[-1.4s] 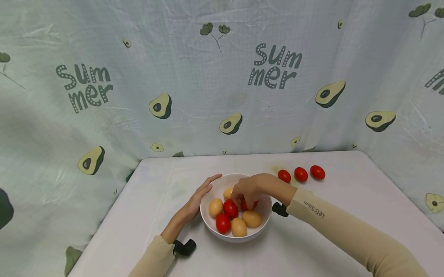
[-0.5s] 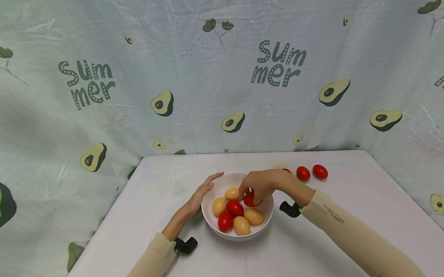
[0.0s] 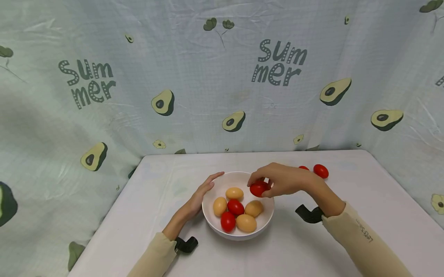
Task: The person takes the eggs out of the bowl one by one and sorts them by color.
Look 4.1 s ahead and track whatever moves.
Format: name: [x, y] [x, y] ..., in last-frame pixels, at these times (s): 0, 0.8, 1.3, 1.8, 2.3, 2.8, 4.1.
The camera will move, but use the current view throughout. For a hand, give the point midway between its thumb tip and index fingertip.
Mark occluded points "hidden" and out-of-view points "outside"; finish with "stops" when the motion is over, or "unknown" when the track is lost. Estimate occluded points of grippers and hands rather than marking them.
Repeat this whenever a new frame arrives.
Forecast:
red egg: [259, 189] [293, 172] [306, 170] [323, 166] [335, 163] [344, 164] [342, 171]
right hand: [252, 194] [287, 175] [299, 173] [316, 166] [326, 162] [336, 164] [340, 171]

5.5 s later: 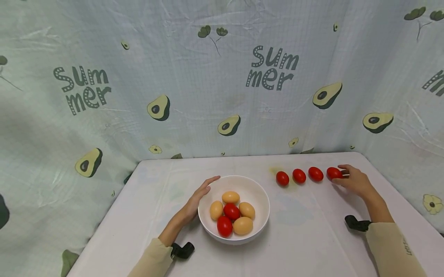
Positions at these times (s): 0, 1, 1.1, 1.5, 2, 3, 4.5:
right hand: [333, 174] [316, 156] [311, 156] [295, 159] [271, 164] [227, 188] [228, 214]

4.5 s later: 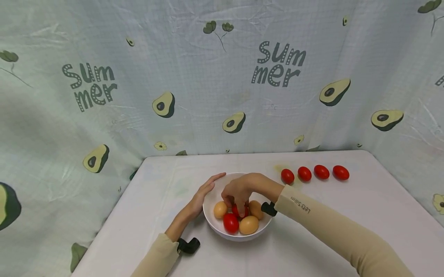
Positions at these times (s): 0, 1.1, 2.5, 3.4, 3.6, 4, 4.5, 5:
red egg: [239, 210] [241, 203] [279, 165] [345, 160] [355, 162] [365, 159] [365, 162] [362, 168]
right hand: [233, 212] [235, 207] [273, 168] [335, 160] [345, 160] [360, 159] [366, 161] [364, 170]

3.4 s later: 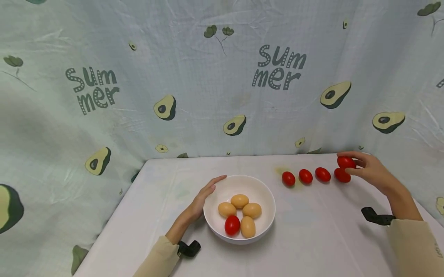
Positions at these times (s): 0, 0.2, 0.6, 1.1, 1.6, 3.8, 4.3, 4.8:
red egg: [346, 162] [357, 165] [367, 162] [367, 164] [364, 170] [345, 173] stops
right hand: [336, 162] [347, 163] [362, 161] [368, 164] [366, 173] [357, 178] [353, 168] [342, 153]

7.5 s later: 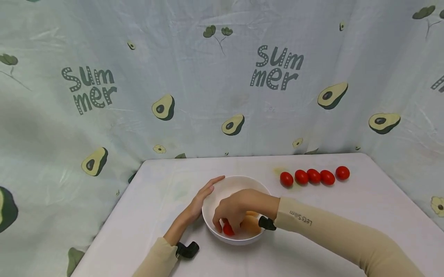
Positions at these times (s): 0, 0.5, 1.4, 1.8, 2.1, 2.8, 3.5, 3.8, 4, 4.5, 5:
red egg: [228, 228] [230, 228] [235, 209] [246, 194] [253, 186] [289, 168] [332, 161] [340, 162] [349, 161] [363, 169] [363, 175]
right hand: [227, 233] [228, 233] [230, 213] [238, 196] [246, 189] [285, 170] [327, 160] [335, 161] [344, 160] [361, 168] [365, 176]

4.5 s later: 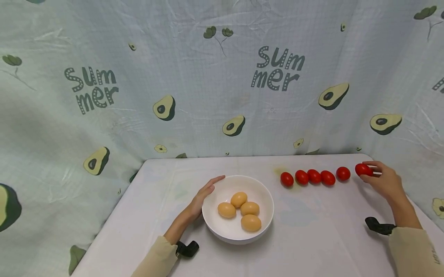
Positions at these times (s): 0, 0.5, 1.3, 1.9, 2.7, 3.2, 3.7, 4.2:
right hand: [362, 169] [365, 177] [365, 177] [363, 176] [353, 153] [328, 150] [305, 158] [277, 173]

